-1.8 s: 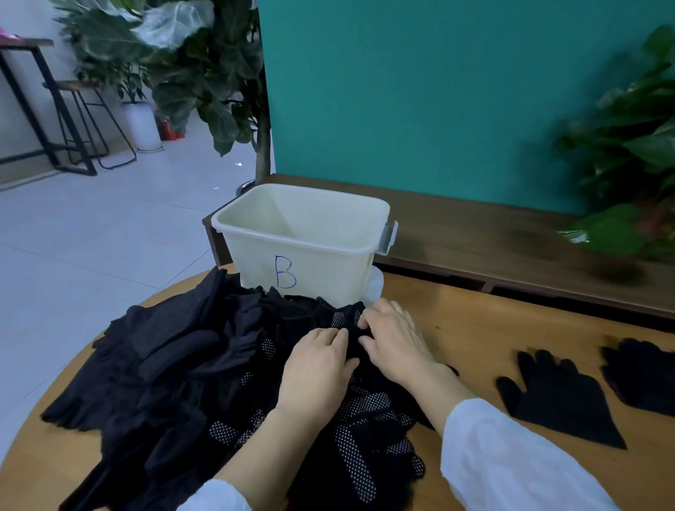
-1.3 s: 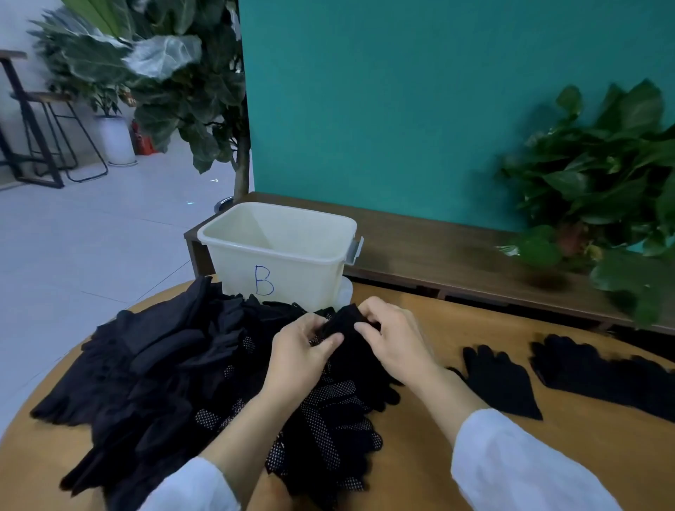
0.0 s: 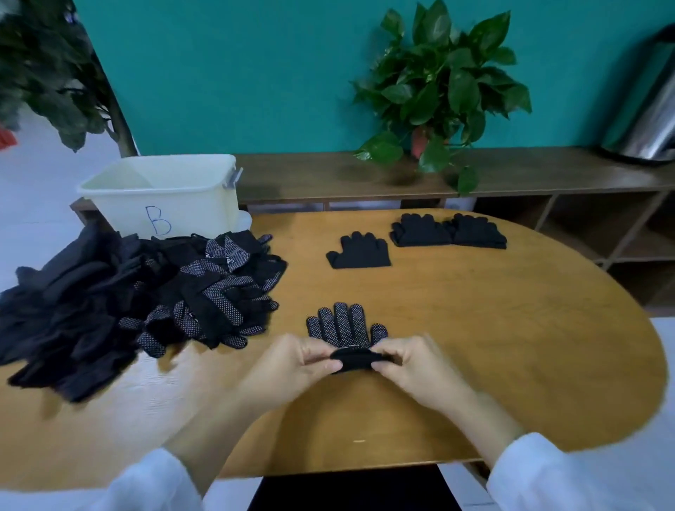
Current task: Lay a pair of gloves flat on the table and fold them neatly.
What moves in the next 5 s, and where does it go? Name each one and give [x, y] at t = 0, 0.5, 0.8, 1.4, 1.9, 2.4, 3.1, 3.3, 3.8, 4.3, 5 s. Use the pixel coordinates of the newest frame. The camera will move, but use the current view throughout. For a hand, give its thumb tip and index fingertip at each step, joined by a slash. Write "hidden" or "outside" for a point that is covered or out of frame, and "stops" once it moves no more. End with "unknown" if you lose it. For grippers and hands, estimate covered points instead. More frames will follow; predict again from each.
black glove with white grip dots: [349, 339] [353, 356] stops
black glove with white grip dots: hidden hidden hidden hidden hidden [187, 298] [173, 282] [162, 254] [160, 227] [181, 248] [313, 275]
left hand: [343, 364]/[343, 363] [347, 356]/[341, 326] [343, 370]/[333, 323] [306, 339]/[301, 302] [181, 328]/[182, 309] [165, 319]/[162, 298] [160, 268]/[148, 258] [138, 227]/[140, 229] [109, 177]/[107, 177] [152, 200]/[152, 204] [305, 233]/[287, 242]
right hand: [372, 363]/[362, 357] [359, 353]/[357, 319] [364, 367]/[364, 320] [347, 326]/[356, 337] [283, 302]/[284, 306] [186, 268]/[199, 276] [177, 253]/[176, 246] [169, 218]/[168, 212] [152, 170]/[152, 165] [181, 197]/[192, 202] [322, 227]/[325, 233]

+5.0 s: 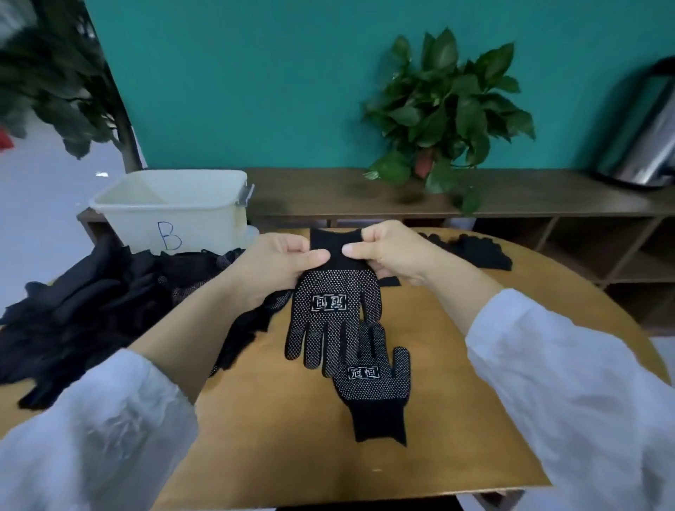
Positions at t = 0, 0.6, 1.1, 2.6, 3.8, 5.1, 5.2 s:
black glove with white grip dots: [372, 385] [372, 385] [372, 385] [372, 385] [372, 385] [363, 375] [363, 374]
black glove with white grip dots: [333, 300] [362, 276] [368, 293] [371, 375] [367, 375] [364, 365] [365, 366]
left hand: [326, 258]/[310, 268] [353, 247]/[346, 256] [358, 276]/[344, 289] [354, 402]/[362, 401] [343, 361]/[333, 319] [363, 395]/[367, 393] [376, 418]/[366, 383]
right hand: [342, 252]/[345, 258] [371, 250]/[373, 255] [374, 280]/[396, 280] [398, 410]/[379, 407] [383, 358]/[382, 318] [395, 410]/[377, 374] [389, 404]/[378, 376]

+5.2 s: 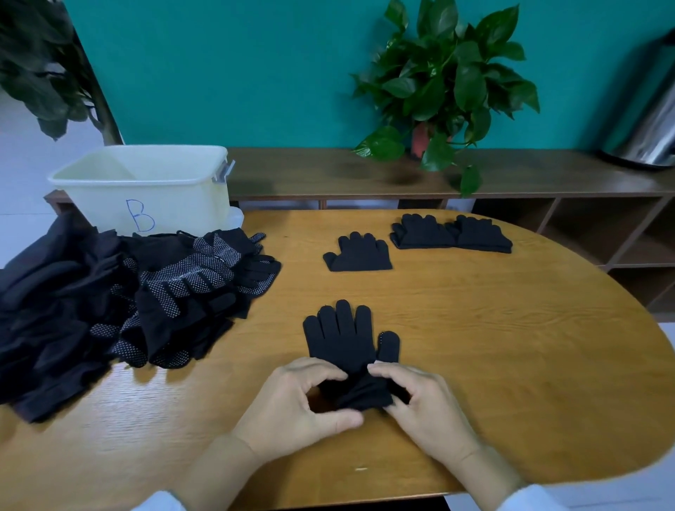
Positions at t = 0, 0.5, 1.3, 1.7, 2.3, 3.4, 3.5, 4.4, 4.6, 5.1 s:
black glove with white grip dots: [350, 355] [342, 334] [345, 330] [345, 330] [341, 323] [367, 212] [366, 207] [362, 222] [361, 242] [361, 205]
left hand: [361, 413]/[352, 374] [333, 341]/[328, 341] [341, 368]/[341, 325] [337, 377]/[337, 347] [338, 349]/[342, 321] [355, 213]/[361, 202] [352, 209]/[357, 199] [335, 239]/[355, 218] [337, 262]/[358, 243] [336, 208]/[352, 194]
right hand: [378, 396]/[366, 366] [355, 340]/[369, 337] [343, 373]/[351, 331] [367, 367]/[369, 329] [365, 347]/[346, 317] [386, 212]/[380, 212] [383, 207]/[378, 205] [386, 234]/[370, 214] [384, 244]/[367, 237] [385, 214]/[369, 194]

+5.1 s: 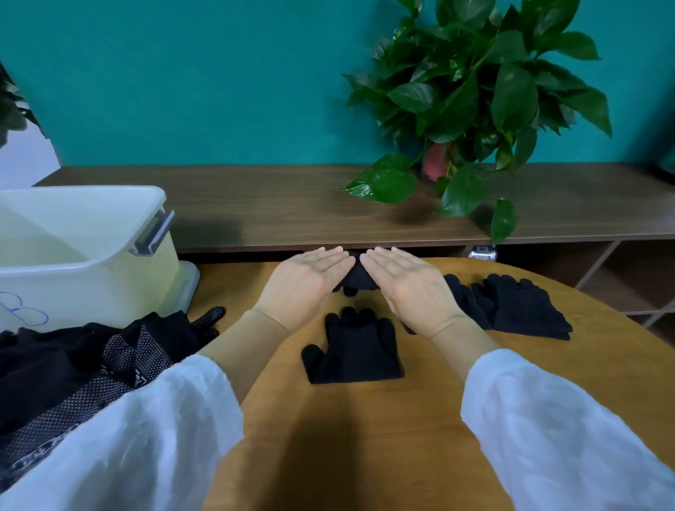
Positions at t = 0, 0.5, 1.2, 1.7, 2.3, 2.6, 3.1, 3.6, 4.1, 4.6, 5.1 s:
black glove with white grip dots: [356, 276] [354, 341] [349, 333] [366, 297] stops
folded pair of black gloves: [354, 350] [354, 350] [351, 366] [369, 325] hidden hidden hidden hidden hidden hidden hidden
black glove with white grip dots: [53, 427] [53, 427] [53, 427] [53, 427] [53, 427] [53, 427] [53, 427] [69, 429] outside outside outside
left hand: [322, 278]/[345, 260] [322, 374]/[351, 348] [317, 382]/[340, 352] [335, 349]/[359, 317] [277, 417]/[286, 388] outside/[140, 467] [19, 427]/[6, 395] [45, 423]/[22, 390] outside outside outside
right hand: [392, 285]/[369, 258] [389, 355]/[367, 337] [384, 380]/[364, 353] [387, 330]/[383, 307] [349, 377]/[342, 348] [256, 464]/[232, 429] [83, 406]/[80, 394] [70, 391]/[49, 346] outside outside unknown

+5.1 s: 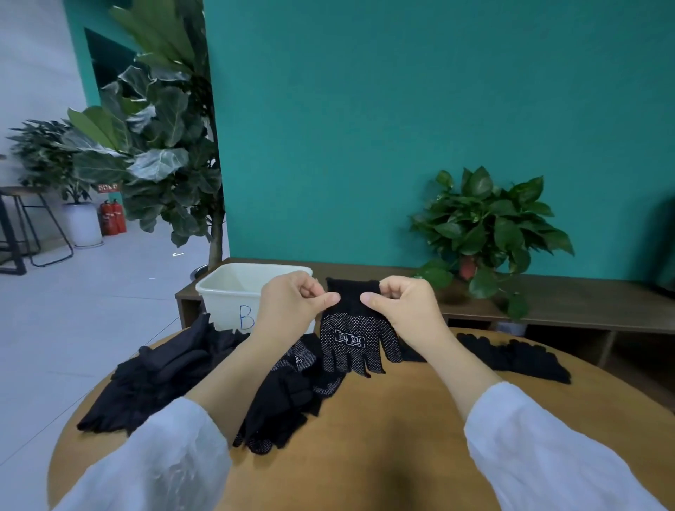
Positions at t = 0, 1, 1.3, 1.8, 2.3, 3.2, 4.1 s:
black glove with white grip dots: [353, 329] [387, 360] [406, 364] [419, 403] [425, 459] stops
left hand: [339, 295]/[323, 301] [381, 323]/[358, 336] [394, 331]/[385, 343] [400, 406]/[409, 404] [389, 448]/[405, 440] [377, 432]/[373, 401] [311, 351]/[309, 338]
right hand: [362, 296]/[377, 302] [397, 322]/[418, 336] [421, 330]/[439, 344] [439, 413]/[428, 406] [462, 476]/[443, 453] [420, 430]/[425, 414] [329, 358]/[331, 360]

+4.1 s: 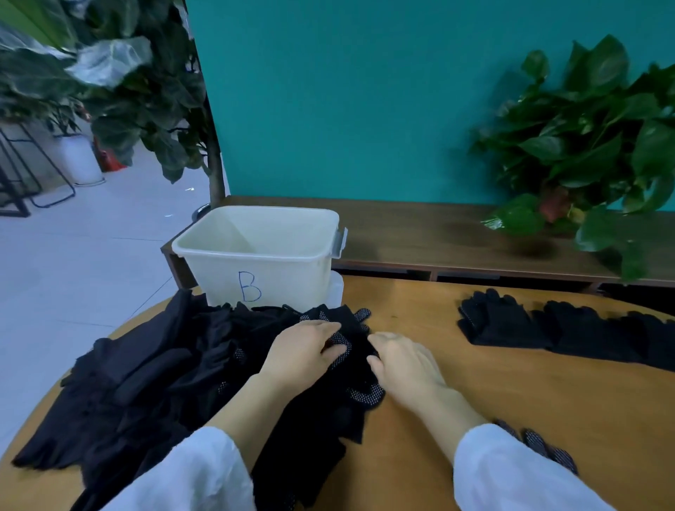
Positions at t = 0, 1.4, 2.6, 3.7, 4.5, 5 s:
black glove with white grip dots: [353, 353] [433, 391] [535, 422] [549, 362] [548, 486] outside
left hand: [345, 340]/[340, 317] [411, 340]/[403, 354] [557, 383]/[572, 391] [524, 320]/[513, 333] outside outside
right hand: [372, 350]/[374, 350] [457, 349]/[502, 376] [587, 369]/[575, 341] [570, 329]/[622, 347] outside outside

